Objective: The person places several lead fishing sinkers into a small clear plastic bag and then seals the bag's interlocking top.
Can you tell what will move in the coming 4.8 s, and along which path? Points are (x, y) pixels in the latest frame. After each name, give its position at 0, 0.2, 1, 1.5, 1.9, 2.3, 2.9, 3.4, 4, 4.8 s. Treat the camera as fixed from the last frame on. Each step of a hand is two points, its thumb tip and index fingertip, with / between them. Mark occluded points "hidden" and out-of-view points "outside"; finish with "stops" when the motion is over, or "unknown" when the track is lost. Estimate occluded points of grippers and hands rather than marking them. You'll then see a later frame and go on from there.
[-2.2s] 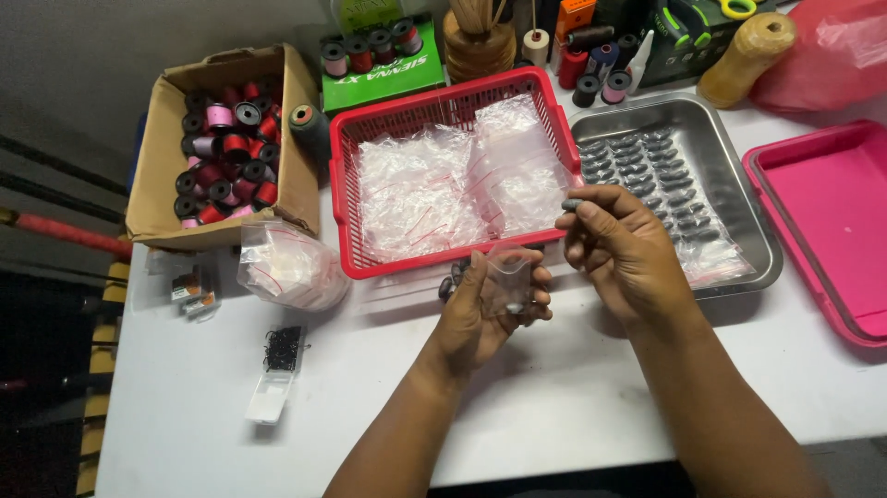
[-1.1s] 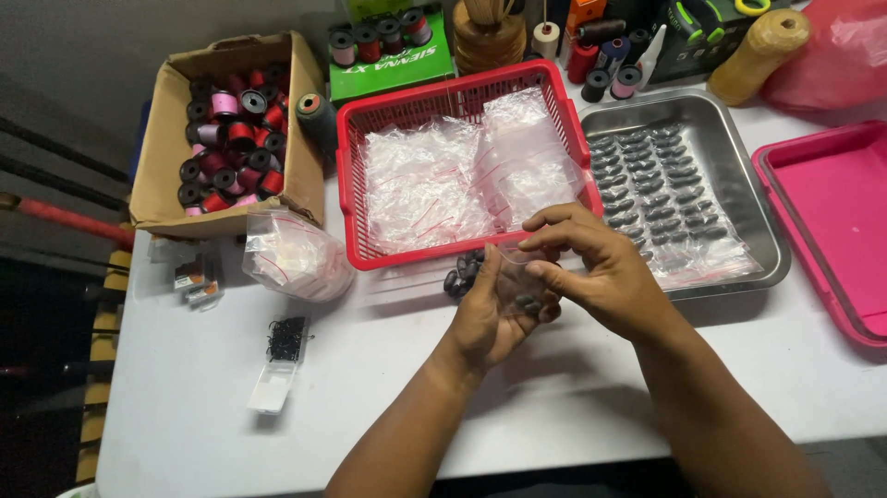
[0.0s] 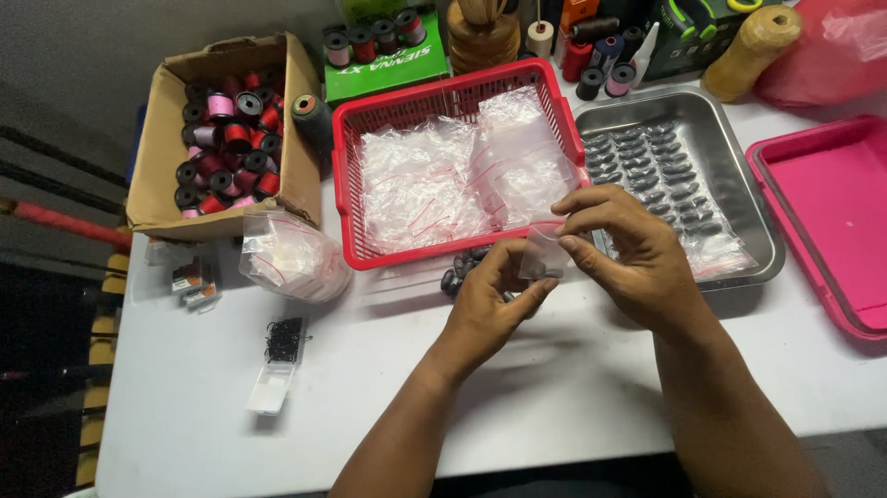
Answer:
small clear zip bag: (545, 253) (549, 252) (523, 242) (516, 243) stops
left hand: (555, 284)/(545, 257) (556, 285)/(548, 266) (517, 247)/(522, 236) (508, 243)/(514, 236) (503, 243)/(504, 229) (500, 237)/(505, 229) (493, 238)/(503, 233) (495, 240)/(505, 239) (499, 238)/(507, 234) (518, 253)/(511, 226)
right hand: (562, 237)/(556, 231) (566, 235)/(560, 233) (576, 219)/(561, 181) (518, 245)/(514, 239) (516, 245)/(510, 238) (520, 244)/(512, 235) (531, 239)/(518, 232) (530, 234)/(521, 229) (530, 232)/(521, 230) (507, 252)/(505, 231)

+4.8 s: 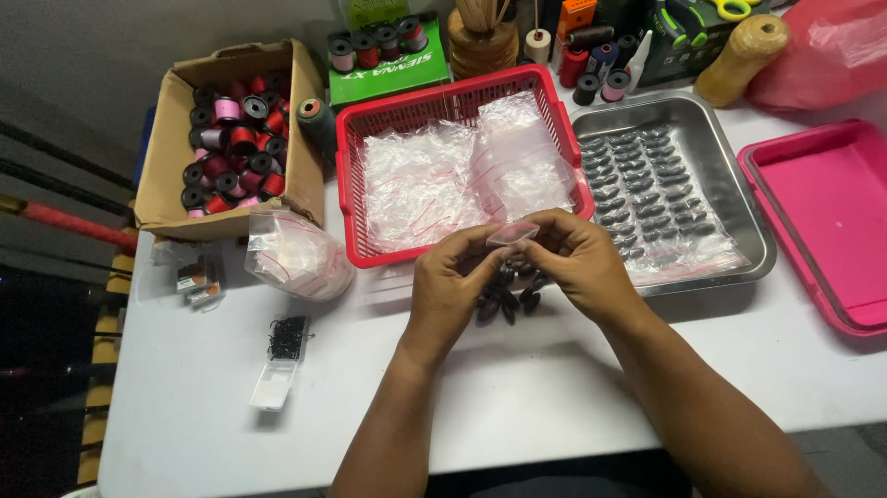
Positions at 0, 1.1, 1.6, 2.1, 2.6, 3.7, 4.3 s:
left hand: (517, 249)/(510, 224) (506, 251)/(509, 231) (493, 240)/(505, 238) (489, 239)/(501, 240) (491, 238)/(501, 240) (498, 246)/(508, 243) (504, 243)/(510, 243)
right hand: (506, 249)/(504, 229) (510, 255)/(504, 235) (522, 240)/(511, 240) (531, 228)/(512, 240) (523, 244)/(508, 239) stops

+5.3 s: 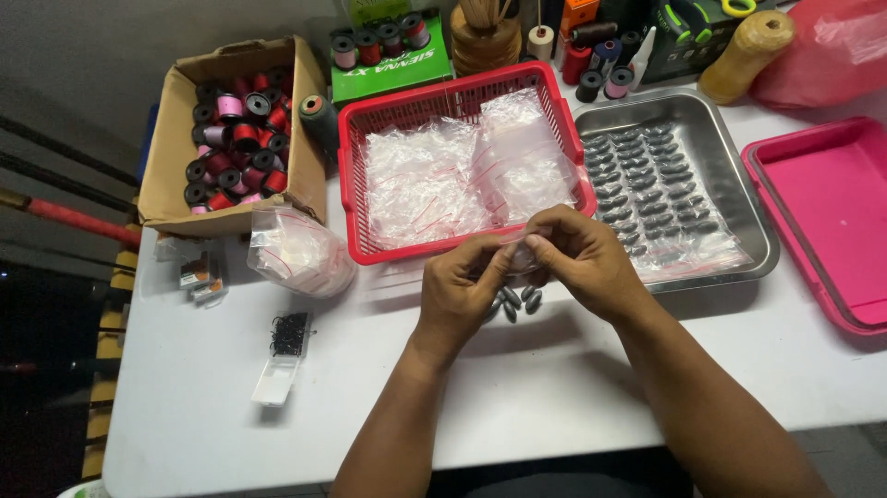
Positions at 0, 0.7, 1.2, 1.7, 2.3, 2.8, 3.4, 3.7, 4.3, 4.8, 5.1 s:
left hand: (514, 246)/(516, 244) (509, 240)/(517, 241) (499, 240)/(504, 239) (503, 246)/(499, 225) (501, 249)/(483, 208) (507, 244)/(507, 236) (502, 243)/(498, 242) (500, 239)/(495, 241) (505, 246)/(501, 233) (499, 240)/(507, 238) (504, 239)/(512, 237)
right hand: (528, 239)/(522, 235) (535, 228)/(527, 233) (552, 217)/(541, 221) (517, 254)/(509, 229) (534, 234)/(522, 228) (532, 226)/(514, 224) (523, 229)/(513, 229) (522, 234)/(513, 234) (518, 241)/(510, 234) (521, 237)/(514, 234) (512, 248)/(508, 232)

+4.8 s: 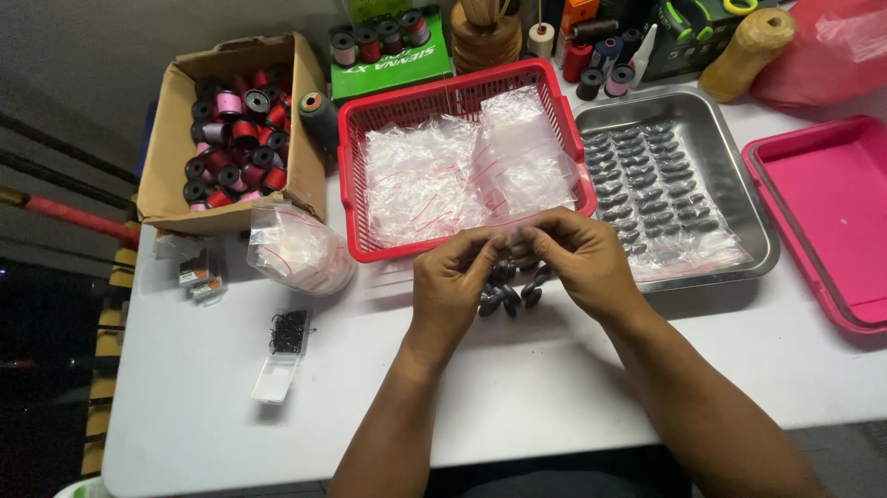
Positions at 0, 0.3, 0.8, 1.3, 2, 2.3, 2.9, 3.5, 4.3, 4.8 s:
left hand: (499, 238)/(507, 236) (504, 237)/(512, 235) (496, 237)/(504, 235) (508, 245)/(511, 237) (502, 248)/(507, 245) (503, 248)/(507, 245) (498, 246)/(504, 244) (497, 245)/(500, 242) (507, 248)/(512, 247) (517, 253)/(503, 220)
right hand: (521, 235)/(514, 232) (512, 246)/(508, 231) (525, 236)/(516, 231) (515, 247)/(518, 237) (518, 249)/(518, 240) (521, 246)/(523, 240) (530, 241)/(532, 238) (537, 237)/(534, 233) (530, 239)/(529, 240) (525, 238)/(518, 237)

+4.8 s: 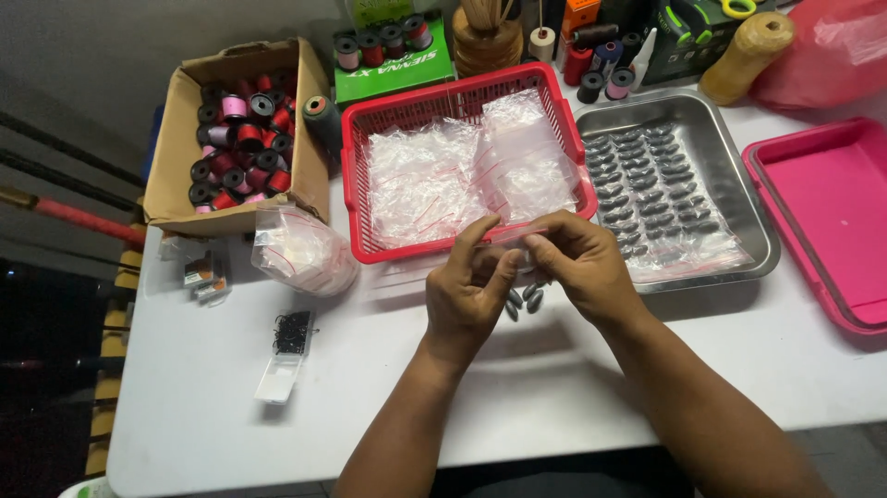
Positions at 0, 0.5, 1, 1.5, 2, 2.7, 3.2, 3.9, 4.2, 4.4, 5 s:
left hand: (519, 253)/(505, 221) (524, 247)/(524, 246) (524, 246)/(523, 248) (517, 244)/(517, 246) (532, 254)/(522, 247) (515, 244)/(513, 241) (518, 243)/(521, 237) (529, 256)/(517, 226) (525, 259)/(500, 232) (507, 248)/(498, 238) (512, 246)/(515, 246)
right hand: (526, 239)/(519, 237) (520, 241)/(514, 240) (526, 239)/(517, 243) (529, 236)/(513, 241) (525, 242)/(508, 245) (530, 241)/(510, 241) (534, 235)/(516, 237) (539, 228)/(525, 219) (530, 269)/(507, 229) (530, 275)/(499, 233) (526, 246)/(526, 240)

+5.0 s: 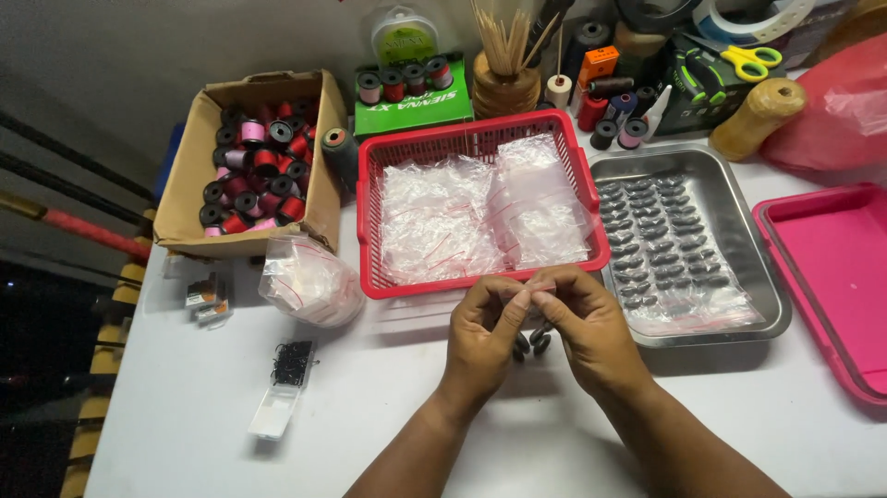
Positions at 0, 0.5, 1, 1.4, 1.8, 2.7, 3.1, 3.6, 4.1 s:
right hand: (538, 294)/(538, 288) (539, 288)/(532, 285) (549, 281)/(532, 285) (542, 287)/(527, 286) (535, 294)/(527, 287) (547, 286)/(537, 280) stops

